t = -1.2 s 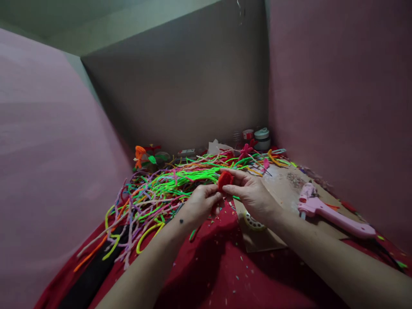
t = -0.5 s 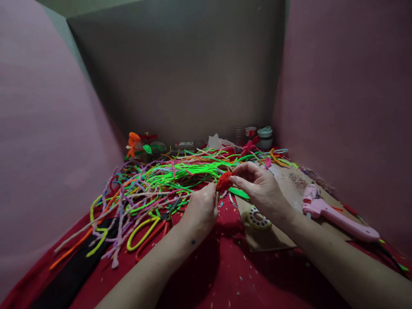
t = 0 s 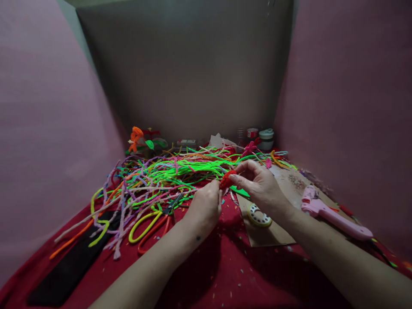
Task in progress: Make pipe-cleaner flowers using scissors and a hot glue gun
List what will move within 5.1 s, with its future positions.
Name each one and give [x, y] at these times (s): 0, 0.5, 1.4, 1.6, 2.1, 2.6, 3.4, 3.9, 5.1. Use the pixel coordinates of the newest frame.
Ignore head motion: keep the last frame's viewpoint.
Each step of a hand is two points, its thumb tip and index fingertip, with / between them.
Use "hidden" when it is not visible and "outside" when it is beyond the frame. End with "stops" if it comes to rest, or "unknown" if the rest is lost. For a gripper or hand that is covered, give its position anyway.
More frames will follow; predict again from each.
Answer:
red pipe-cleaner flower with green stem: [227, 180] [228, 184] [231, 183] [232, 183] [231, 182] [225, 175] [233, 181] [232, 181] [236, 186]
left hand: [218, 191]/[223, 195] [224, 193]/[227, 198] [227, 192]/[233, 191] [227, 196]/[230, 192] [217, 198]/[223, 198] [226, 187]/[223, 193] [233, 192]/[228, 204] [228, 186]/[226, 198] [232, 189]/[239, 202]
right hand: [231, 176]/[237, 176] [232, 174]/[237, 168] [228, 180]/[231, 180] [229, 182]/[231, 181] [226, 180]/[228, 181] [233, 182]/[234, 152] [238, 180]/[232, 165] [242, 181]/[232, 174] [240, 183]/[238, 180]

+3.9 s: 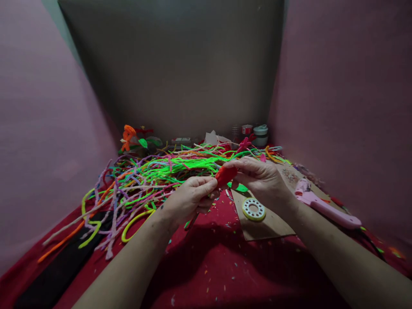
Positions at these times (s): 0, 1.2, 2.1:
left hand: [221, 181]/[219, 193] [224, 184]/[231, 196] [226, 184]/[230, 195]
right hand: [234, 175]/[224, 169] [232, 177]/[230, 174] [236, 178]/[232, 176]

